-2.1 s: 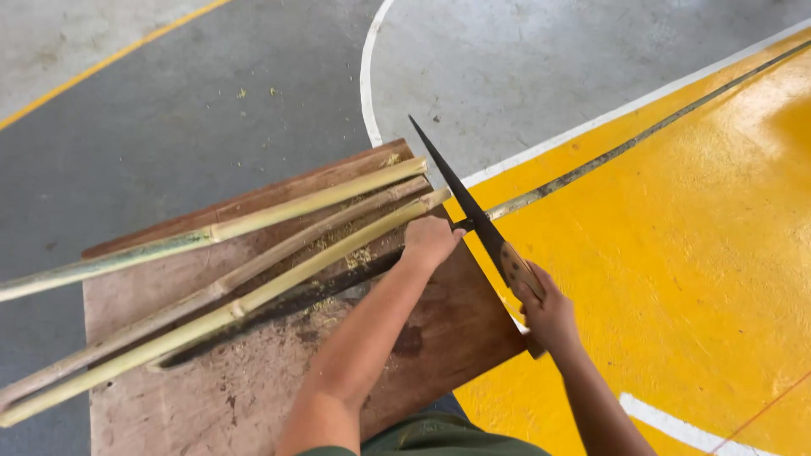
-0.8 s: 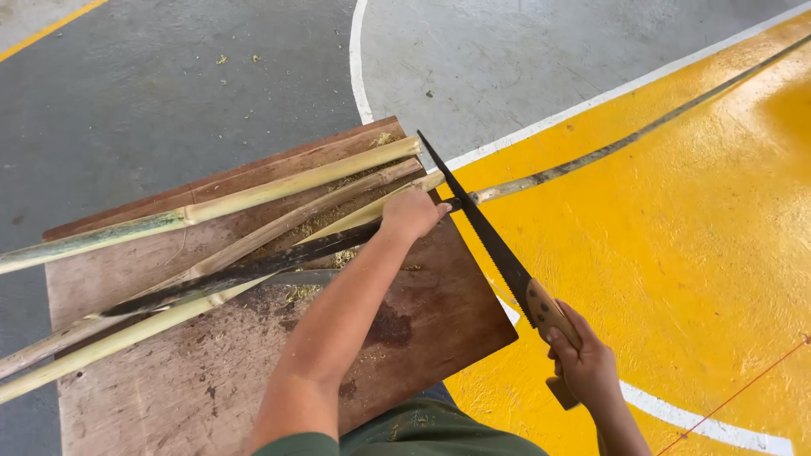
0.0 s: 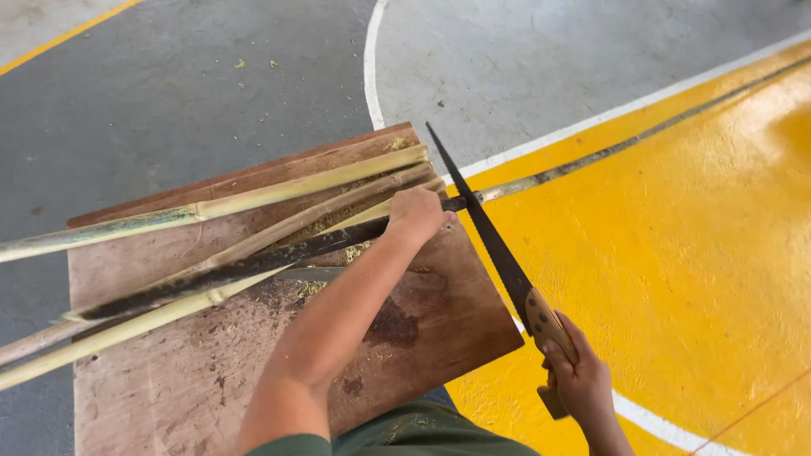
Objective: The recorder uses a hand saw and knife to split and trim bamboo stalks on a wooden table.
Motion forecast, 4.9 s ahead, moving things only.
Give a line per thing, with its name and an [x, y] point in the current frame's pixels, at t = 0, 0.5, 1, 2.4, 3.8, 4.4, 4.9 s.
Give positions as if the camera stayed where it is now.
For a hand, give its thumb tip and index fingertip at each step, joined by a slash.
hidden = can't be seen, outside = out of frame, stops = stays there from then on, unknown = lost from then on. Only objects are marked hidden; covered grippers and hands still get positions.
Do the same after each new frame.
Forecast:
hand saw with wooden handle: [509, 270] [416, 247] [409, 245] [417, 240] [498, 233] [493, 228] [503, 221]
long dark green bamboo stalk: [483, 195] [395, 174] [392, 170] [414, 199] [489, 192] [484, 190] [501, 184]
left hand: [456, 217]/[425, 216] [359, 187]/[320, 185] [357, 193]/[321, 195] [372, 226]/[335, 230] [458, 212]/[435, 204] [449, 211]/[422, 205] [469, 193]/[442, 197]
right hand: [548, 345]/[557, 318] [451, 315]/[461, 276] [440, 312]/[454, 274] [458, 305]/[467, 266] [523, 291]/[535, 260] [522, 283]/[529, 254] [526, 275]/[538, 246]

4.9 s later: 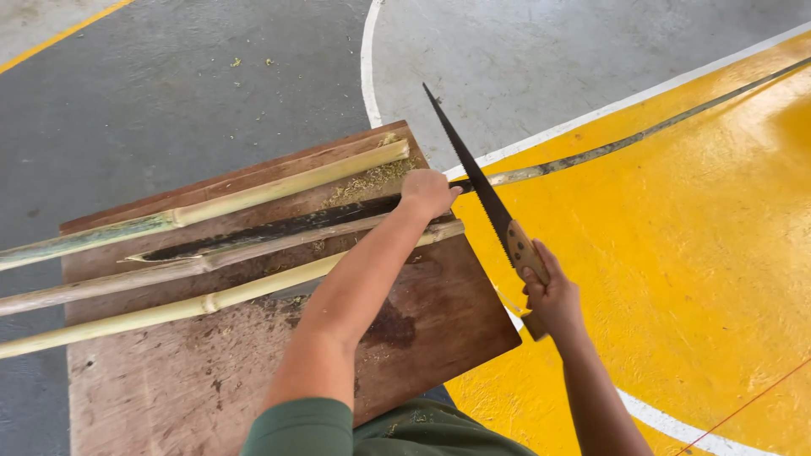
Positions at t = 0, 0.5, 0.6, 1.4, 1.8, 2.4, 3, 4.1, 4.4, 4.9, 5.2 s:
hand saw with wooden handle: [499, 218] [491, 213] [500, 235] [507, 255] [505, 259] [490, 230] [484, 217] [500, 234] [495, 232] [490, 237] [469, 193]
right hand: [524, 271]/[535, 242] [515, 276]/[521, 268] [529, 307]/[534, 299] [537, 320]/[543, 311] [533, 321]/[539, 316] [516, 290]/[523, 292] [509, 276]/[514, 281] [530, 295]/[531, 293] [519, 287]/[523, 295] [516, 292]/[519, 294] [489, 246]/[494, 254]

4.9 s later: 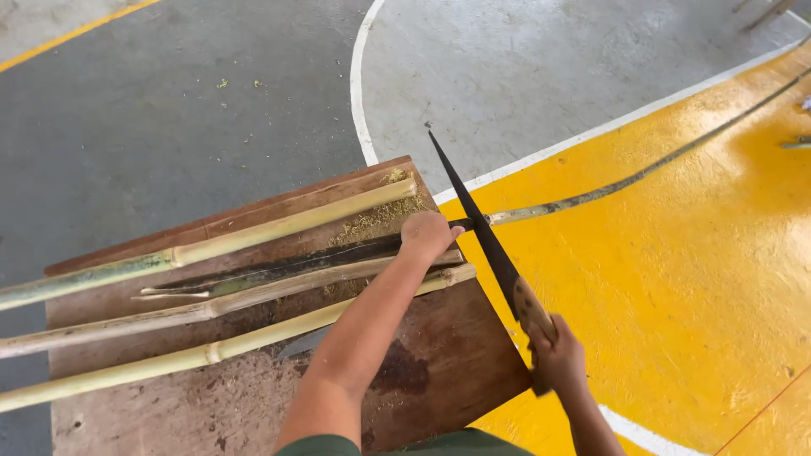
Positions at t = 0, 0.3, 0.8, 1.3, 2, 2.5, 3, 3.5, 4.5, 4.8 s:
hand saw with wooden handle: [501, 265] [478, 222] [483, 239] [496, 257] [483, 224] [486, 239] [482, 231] [477, 229] [492, 249] [479, 227]
right hand: [530, 319]/[532, 321] [501, 274]/[505, 281] [512, 300]/[517, 300] [527, 318]/[530, 315] [511, 282]/[516, 287] [513, 301]/[518, 307] [512, 282]/[516, 286] [509, 277]/[512, 282] [525, 302]/[528, 306] [507, 280]/[511, 288]

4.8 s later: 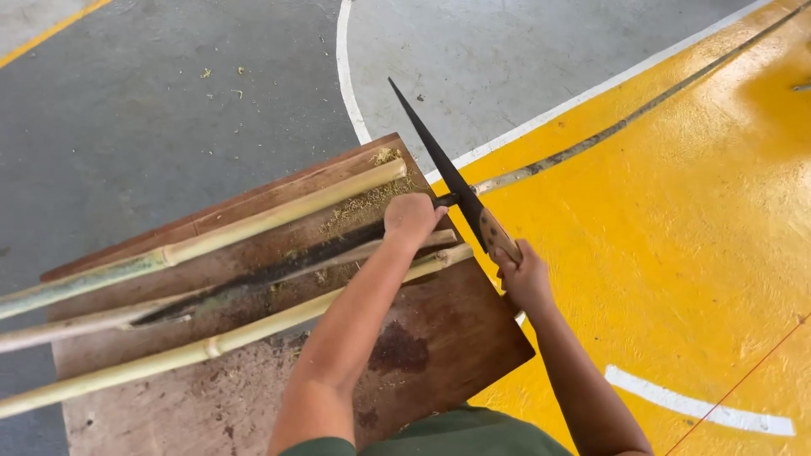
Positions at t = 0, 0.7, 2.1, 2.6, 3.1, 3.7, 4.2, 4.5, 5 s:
hand saw with wooden handle: [470, 205] [466, 213] [369, 239] [382, 255] [380, 249] [370, 245] [373, 252] [448, 214] [419, 242]
long dark green bamboo stalk: [480, 189] [480, 200] [384, 226] [389, 234] [392, 225] [391, 222] [386, 229] [381, 203] [371, 204]
left hand: [448, 213]/[421, 220] [451, 218]/[420, 220] [325, 266]/[293, 263] [333, 262]/[291, 282] [312, 250]/[305, 218] [331, 255]/[305, 252] [327, 268]/[300, 273] [302, 228]/[297, 224] [287, 221]/[284, 207]
right hand: [500, 257]/[505, 265] [499, 261]/[503, 263] [409, 303]/[412, 294] [426, 319]/[439, 305] [421, 310]/[433, 297] [420, 309]/[430, 285] [419, 323]/[433, 303] [474, 309]/[481, 296] [455, 304]/[459, 295]

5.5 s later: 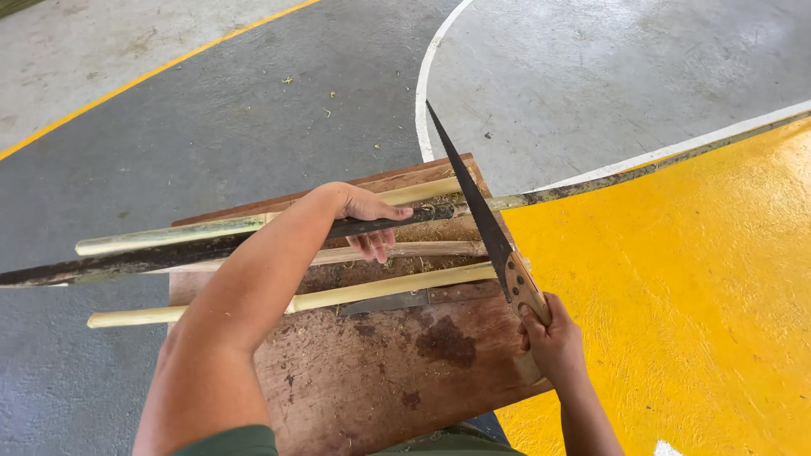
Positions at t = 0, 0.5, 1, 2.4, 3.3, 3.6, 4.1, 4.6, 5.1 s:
hand saw with wooden handle: [497, 246] [478, 233] [430, 256] [414, 235] [417, 255] [409, 236] [414, 255] [435, 290] [441, 300]
long dark green bamboo stalk: [461, 209] [446, 196] [422, 211] [413, 203] [412, 218] [410, 205] [416, 220] [413, 226] [411, 227]
left hand: [406, 207]/[384, 244] [398, 238]/[370, 236] [356, 246]/[359, 235] [368, 242]/[353, 243] [373, 249]/[352, 258] [355, 246]/[352, 251] [357, 246]/[351, 253] [372, 259]/[352, 263] [369, 261]/[351, 265]
right hand: [522, 308]/[524, 302] [509, 309]/[515, 291] [470, 320]/[481, 299] [456, 305]/[469, 291] [460, 319]/[472, 310] [452, 302]/[464, 289] [456, 311]/[466, 301] [476, 356]/[483, 335] [485, 362]/[494, 337]

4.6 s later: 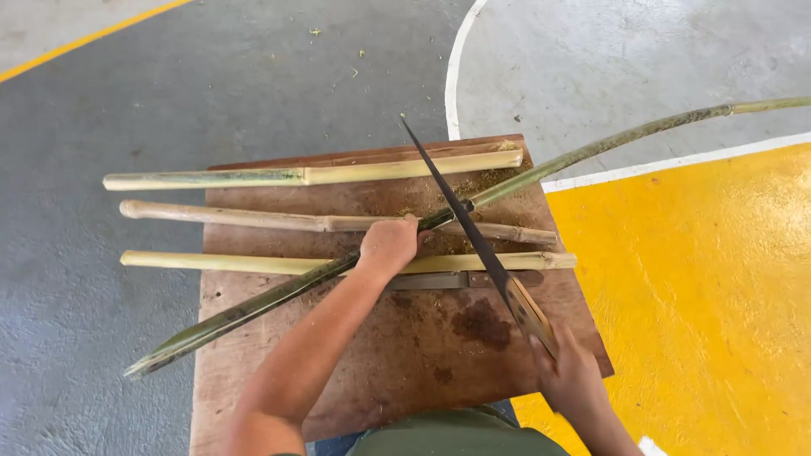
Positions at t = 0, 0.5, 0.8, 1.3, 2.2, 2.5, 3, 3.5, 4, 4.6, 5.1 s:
hand saw with wooden handle: [495, 270] [500, 281] [490, 260] [503, 283] [497, 266] [497, 266] [509, 241] [533, 243] [540, 247] [476, 264] [475, 266]
long dark green bamboo stalk: [474, 203] [472, 204] [473, 200] [474, 205] [476, 198] [473, 206] [462, 189] [486, 182] [472, 218] stops
left hand: [428, 231]/[405, 232] [424, 233]/[404, 234] [423, 229]/[404, 229] [427, 233]/[404, 233] [426, 231]/[407, 235] [422, 232]/[387, 237] [421, 215]/[409, 185] [421, 186]/[405, 163] [419, 222]/[383, 219] [419, 229]/[385, 239] [424, 237]/[397, 224]
right hand: [533, 340]/[541, 321] [541, 347]/[551, 324] [533, 332]/[541, 302] [545, 353]/[549, 333] [532, 337]/[545, 320] [549, 344]/[553, 336] [551, 329]/[554, 313] [571, 327]/[571, 314] [580, 332]/[581, 315] [515, 336]/[524, 315] [510, 341]/[524, 318]

